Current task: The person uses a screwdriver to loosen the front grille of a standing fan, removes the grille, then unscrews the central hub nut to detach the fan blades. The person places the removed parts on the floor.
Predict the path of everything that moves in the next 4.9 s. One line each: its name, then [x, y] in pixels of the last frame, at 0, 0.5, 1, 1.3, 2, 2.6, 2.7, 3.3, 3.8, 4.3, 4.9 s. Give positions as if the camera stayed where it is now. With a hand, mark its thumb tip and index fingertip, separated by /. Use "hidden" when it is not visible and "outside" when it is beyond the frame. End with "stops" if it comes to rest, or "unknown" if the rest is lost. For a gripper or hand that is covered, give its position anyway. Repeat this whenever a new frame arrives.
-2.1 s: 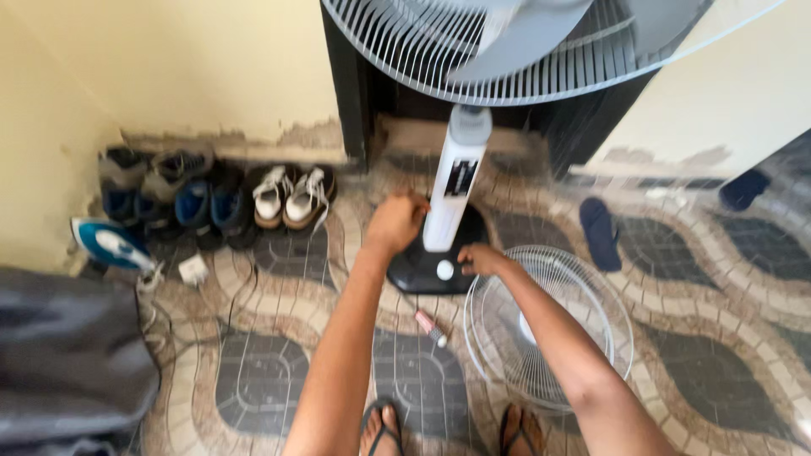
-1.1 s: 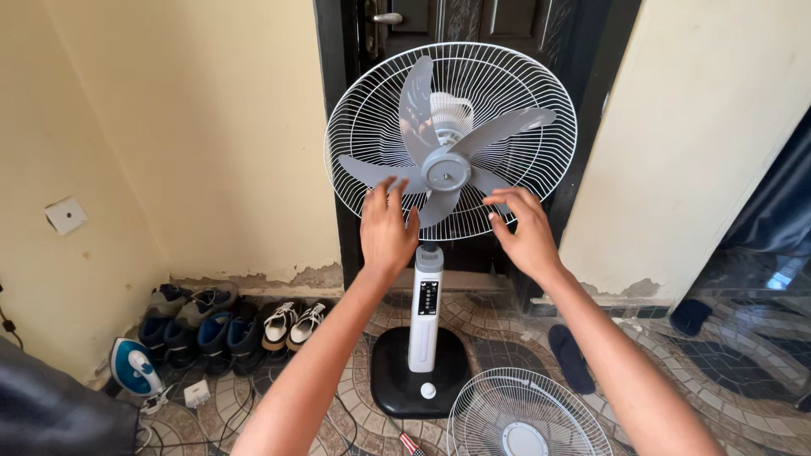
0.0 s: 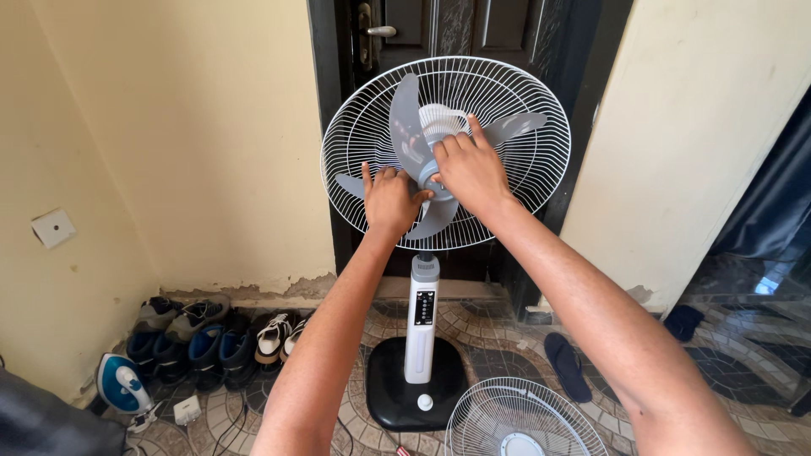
left hand: [432, 194]/[408, 179] [423, 205]/[406, 197] [431, 193]/[403, 183] [433, 187]/[406, 177] [435, 187]/[408, 177] [432, 186]/[415, 170] [432, 188]/[416, 168] [430, 188]/[419, 157] [429, 207]/[413, 195] [438, 203]/[407, 172] [438, 196]/[386, 187]
right hand: [435, 180]/[443, 147] [441, 176]/[461, 161] [444, 176]/[461, 164] [440, 185]/[460, 171] [445, 183]/[456, 170] [463, 186]/[472, 181] [458, 183]/[471, 168] [437, 187]/[452, 164] [437, 189]/[457, 170] [437, 189]/[457, 181] [445, 191]/[449, 188]

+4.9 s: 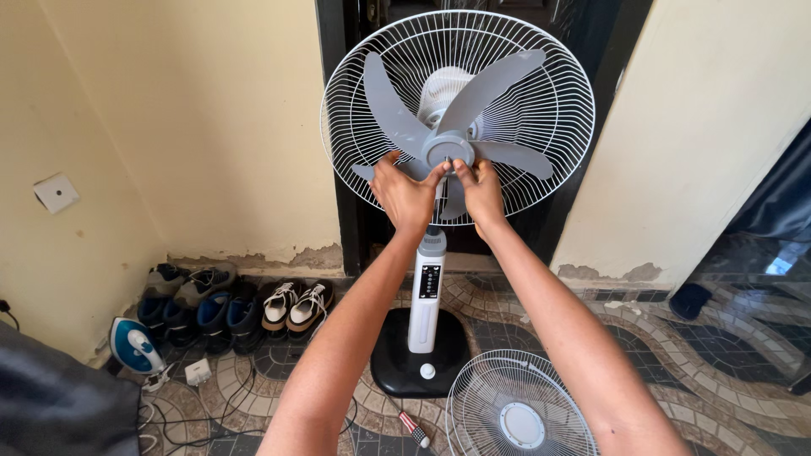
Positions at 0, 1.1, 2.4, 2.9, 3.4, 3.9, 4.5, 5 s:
left hand: [450, 167]/[394, 155] [445, 170]/[421, 147] [451, 171]/[420, 155] [459, 173]/[424, 146] [460, 164]/[426, 147] [445, 166]/[426, 147] [438, 167]/[422, 139] [443, 163]/[401, 156]
right hand: [457, 161]/[461, 158] [455, 161]/[467, 124] [462, 158]/[478, 141] [462, 161]/[477, 153] [463, 161]/[479, 152] [466, 145]/[483, 116] [452, 167]/[472, 132] [447, 164]/[472, 144]

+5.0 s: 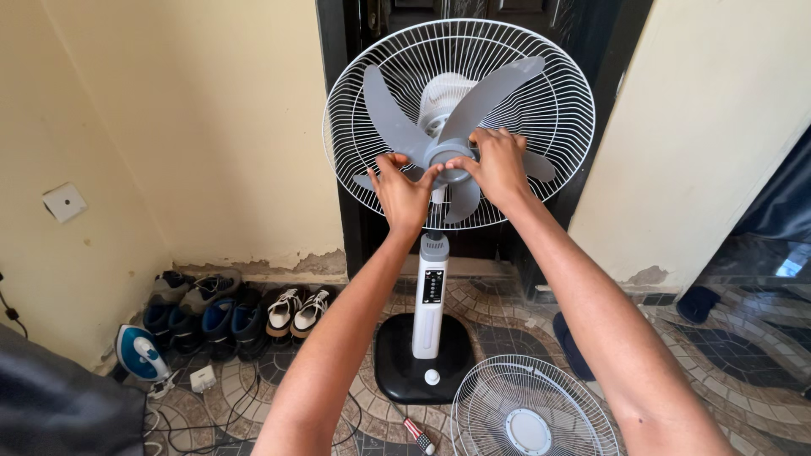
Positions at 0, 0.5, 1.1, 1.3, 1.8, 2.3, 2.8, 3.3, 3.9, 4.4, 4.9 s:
grey five-blade fan rotor: [450, 160] [452, 159] [453, 152] [451, 151] [442, 146] [439, 145] [439, 146] [443, 151] [448, 156] stops
left hand: [442, 166]/[400, 160] [439, 168]/[406, 162] [444, 165]/[422, 158] [454, 170]/[439, 164] [451, 159]/[439, 161] [452, 165]/[438, 162] [449, 165]/[436, 162] [447, 168]/[435, 161] [444, 169]/[425, 166] [428, 172]/[393, 176] [448, 167]/[429, 165]
right hand: [447, 167]/[471, 146] [448, 161]/[472, 146] [453, 152]/[475, 139] [451, 154]/[474, 139] [453, 154]/[448, 124] [453, 148]/[443, 115] [449, 152]/[461, 133] [450, 154]/[464, 130] [455, 160]/[469, 149] [451, 163]/[463, 155] [456, 164]/[465, 158]

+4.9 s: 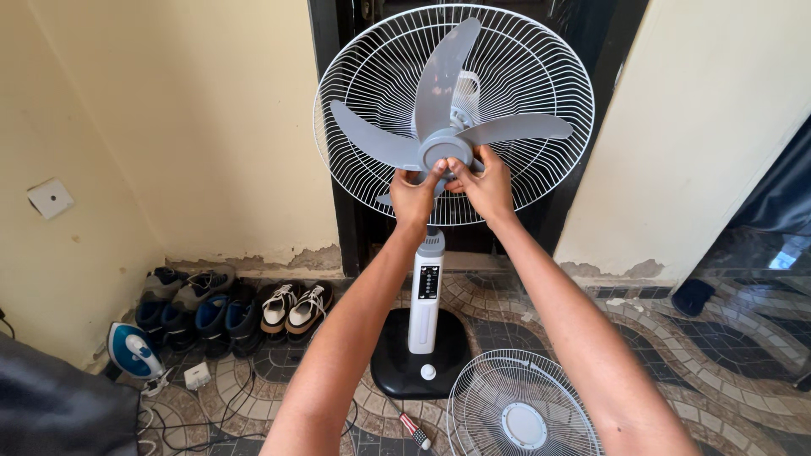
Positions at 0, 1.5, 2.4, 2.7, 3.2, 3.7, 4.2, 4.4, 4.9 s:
grey five-blade fan rotor: [446, 153] [452, 267] [486, 328] [513, 341] [517, 394] [530, 411] [532, 419] [533, 422] [518, 402]
left hand: [444, 163]/[425, 161] [432, 275]/[432, 269] [458, 363]/[461, 348] [458, 380]/[468, 371] [477, 375]/[485, 369] [465, 372]/[467, 366] [464, 374]/[468, 368] [466, 373]/[471, 367] [484, 367]/[493, 357]
right hand: [451, 160]/[461, 154] [466, 269]/[462, 262] [511, 340]/[512, 331] [538, 355]/[538, 351] [540, 412]/[542, 404] [556, 436]/[553, 420] [549, 446]/[552, 432] [546, 450]/[546, 441] [507, 372]/[499, 363]

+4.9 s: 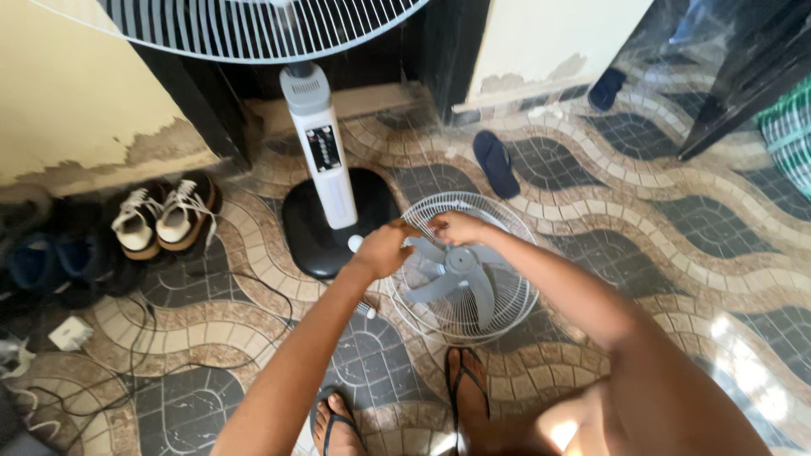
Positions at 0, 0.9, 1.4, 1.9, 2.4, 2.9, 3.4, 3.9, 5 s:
left hand: [412, 250]/[420, 235] [152, 55]/[106, 12] [188, 59]/[130, 1] [147, 37]/outside [127, 36]/outside [130, 32]/outside [131, 29]/outside [135, 31]/outside [143, 32]/outside
right hand: [438, 237]/[429, 228] outside outside outside outside outside outside outside outside

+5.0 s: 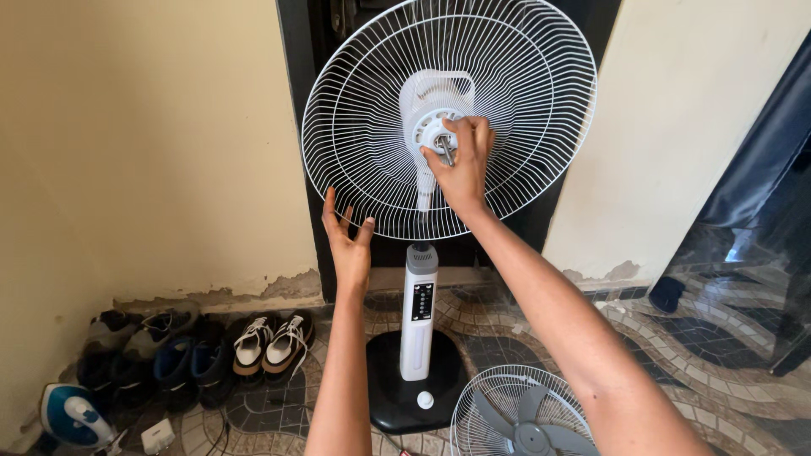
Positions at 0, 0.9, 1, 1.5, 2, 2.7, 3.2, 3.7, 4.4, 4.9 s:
right hand: [424, 152]/[446, 124] [455, 151]/[448, 123] [454, 154]/[450, 122] [421, 152]/[446, 125] [444, 160]/[429, 140] [446, 161]/[436, 135] [448, 161]/[434, 129] [420, 144]/[458, 123] [424, 155]/[443, 125] [435, 156]/[471, 132]

